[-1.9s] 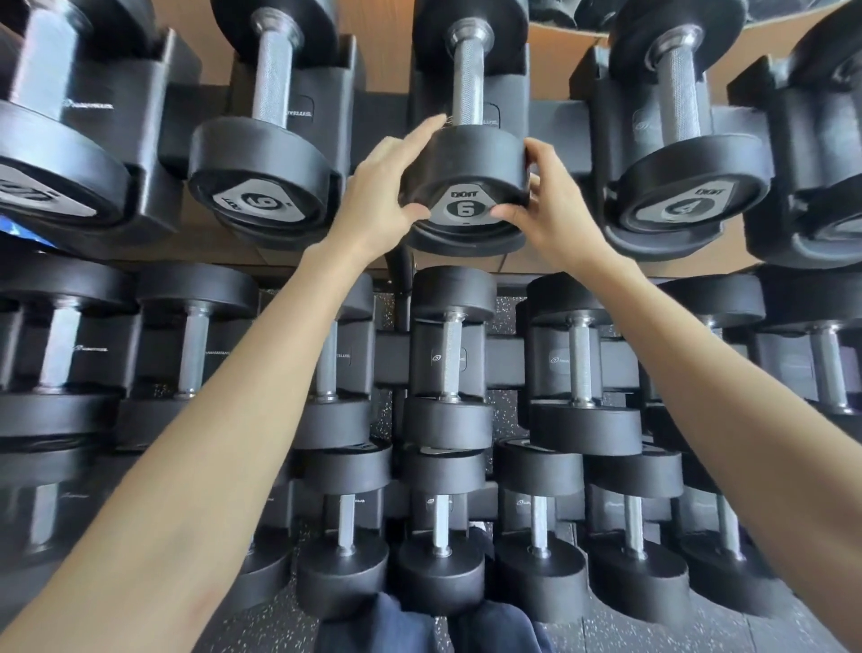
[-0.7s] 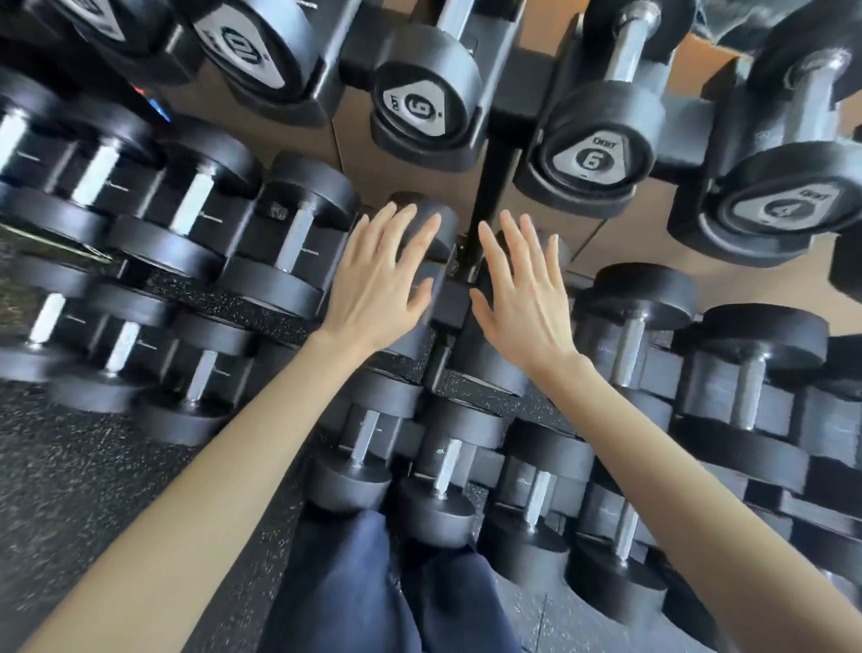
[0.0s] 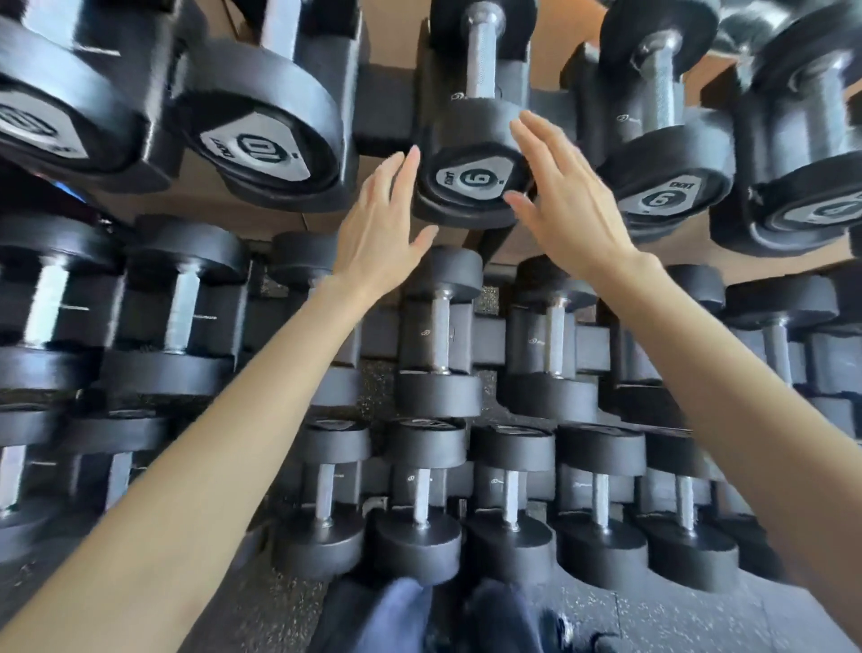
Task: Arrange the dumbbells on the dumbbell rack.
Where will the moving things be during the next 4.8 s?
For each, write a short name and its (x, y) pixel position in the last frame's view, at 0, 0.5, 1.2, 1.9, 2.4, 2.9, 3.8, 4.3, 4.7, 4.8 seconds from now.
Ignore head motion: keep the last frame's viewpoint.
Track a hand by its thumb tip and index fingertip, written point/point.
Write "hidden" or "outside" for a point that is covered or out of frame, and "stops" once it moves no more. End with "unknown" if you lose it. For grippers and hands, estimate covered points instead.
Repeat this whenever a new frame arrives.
black dumbbell marked 10: (272, 67) (272, 67) (272, 67) (272, 67) (272, 67) (272, 67) (272, 67) (267, 42) (271, 40) (274, 38)
left hand: (432, 224)/(408, 147) (456, 195)/(435, 146) (455, 190)/(463, 103) (451, 179)/(476, 91) (418, 223)/(420, 141) (375, 327)/(358, 252) (197, 207)/(154, 110) (242, 169)/(213, 118) (239, 170)/(223, 97) (237, 168)/(221, 91)
right hand: (511, 189)/(517, 115) (510, 164)/(518, 97) (513, 190)/(531, 117) (515, 189)/(529, 140) (516, 215)/(548, 135) (465, 319)/(473, 240) (254, 150)/(246, 45) (285, 119)/(288, 41) (295, 122)/(300, 47) (302, 129)/(310, 57)

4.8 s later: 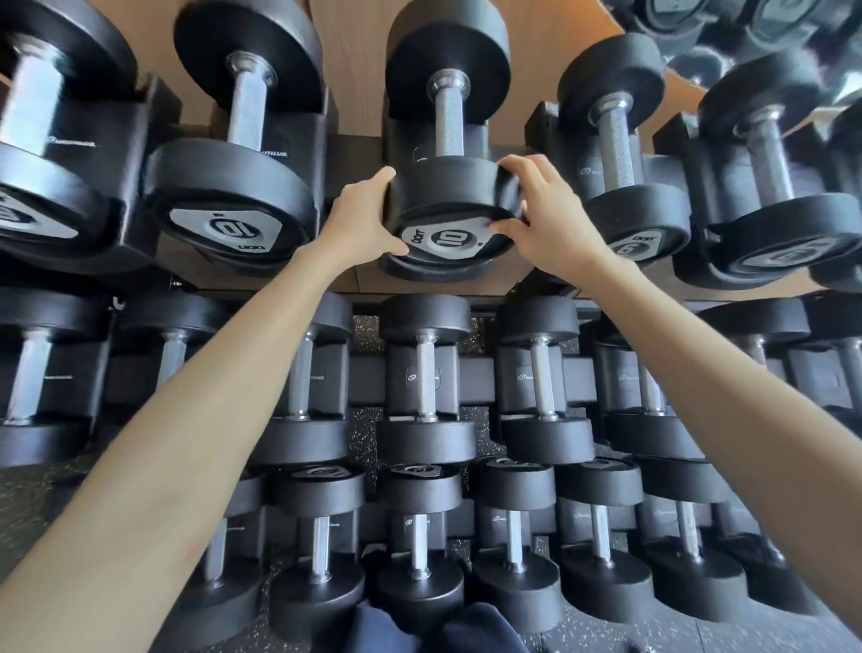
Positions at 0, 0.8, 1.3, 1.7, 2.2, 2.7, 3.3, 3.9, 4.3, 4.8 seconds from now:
left hand: (410, 254)/(392, 186) (419, 256)/(395, 205) (414, 235)/(410, 169) (419, 237)/(407, 167) (413, 231)/(393, 170) (306, 288)/(308, 234) (196, 231)/(154, 140) (241, 202)/(225, 140) (213, 199)/(198, 150) (207, 203)/(193, 150)
right hand: (493, 223)/(501, 162) (464, 216)/(480, 150) (482, 242)/(501, 183) (492, 224)/(503, 169) (484, 234)/(497, 175) (426, 251)/(437, 185) (251, 225)/(257, 151) (277, 245)/(296, 181) (278, 226)/(277, 162) (252, 243)/(279, 150)

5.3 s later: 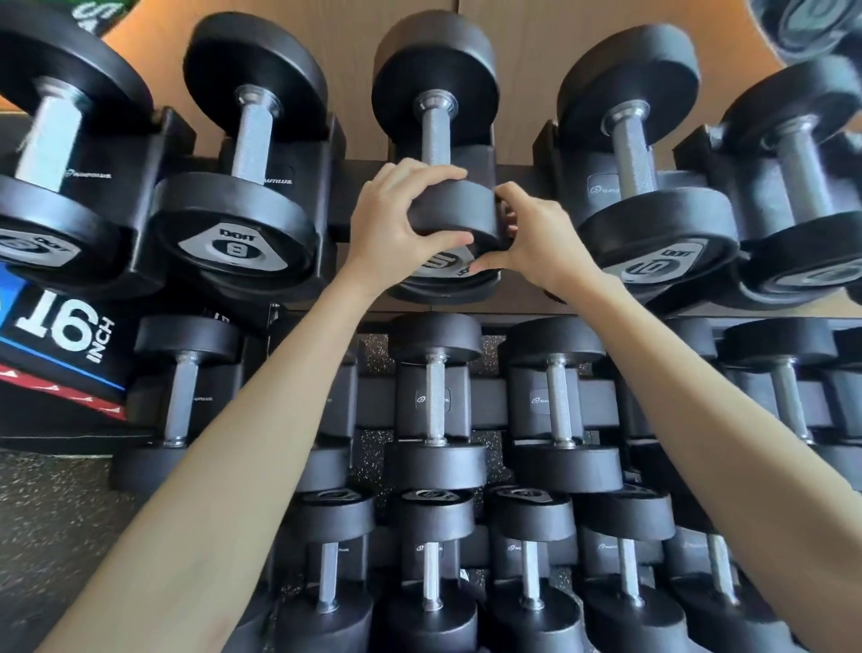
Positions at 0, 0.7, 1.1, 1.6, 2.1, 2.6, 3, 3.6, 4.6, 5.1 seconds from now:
left hand: (474, 230)/(460, 175) (498, 242)/(479, 185) (468, 217)/(443, 178) (432, 224)/(421, 190) (414, 236)/(385, 200) (416, 246)/(397, 223) (410, 266)/(388, 212) (421, 266)/(399, 219) (190, 258)/(164, 178) (193, 232)/(184, 185)
right hand: (468, 272)/(488, 205) (485, 259)/(501, 228) (476, 245)/(491, 198) (458, 242)/(480, 189) (448, 269)/(490, 227) (472, 266)/(496, 206) (475, 285)/(501, 228) (485, 279)/(510, 225) (284, 279)/(294, 209) (274, 262)/(287, 228)

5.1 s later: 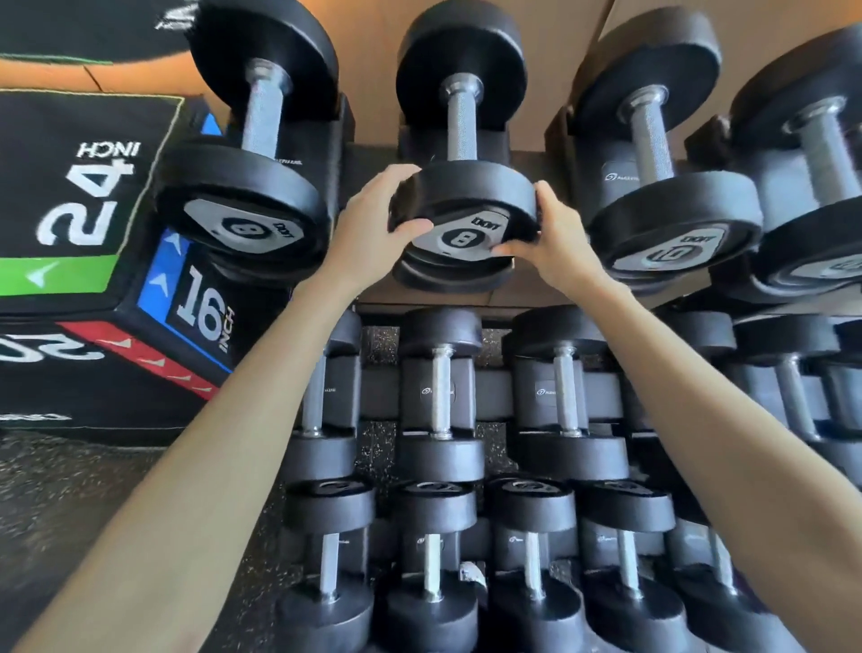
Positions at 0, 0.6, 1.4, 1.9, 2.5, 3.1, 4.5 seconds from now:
black dumbbell marked 8: (259, 137) (259, 137) (259, 137) (251, 137) (260, 134) (251, 140) (240, 142)
left hand: (425, 222)/(417, 174) (422, 232)/(409, 190) (195, 252)/(142, 186) (234, 245)/(195, 190) (225, 220)/(220, 150) (237, 245)/(211, 189) (214, 208)/(181, 158)
right hand: (493, 253)/(519, 218) (501, 247)/(529, 199) (329, 248)/(317, 187) (255, 198)/(257, 132) (314, 238)/(327, 199) (282, 216)/(300, 169) (306, 234)/(327, 203)

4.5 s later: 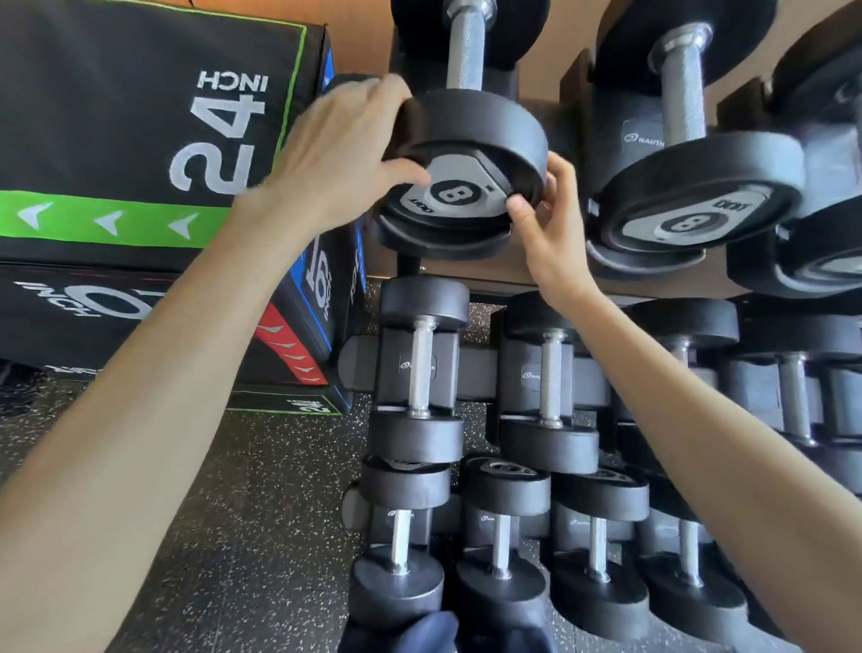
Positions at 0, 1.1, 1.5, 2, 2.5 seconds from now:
black dumbbell marked 8: (465, 88) (458, 84) (455, 82) (461, 82) (499, 87)
left hand: (432, 166)/(399, 102) (432, 205)/(399, 157) (431, 177)/(400, 114) (431, 178)/(403, 113) (541, 209)/(550, 131)
right hand: (509, 204)/(529, 170) (493, 171)/(507, 103) (504, 200)/(523, 144) (511, 189)/(532, 135) (629, 243)/(665, 174)

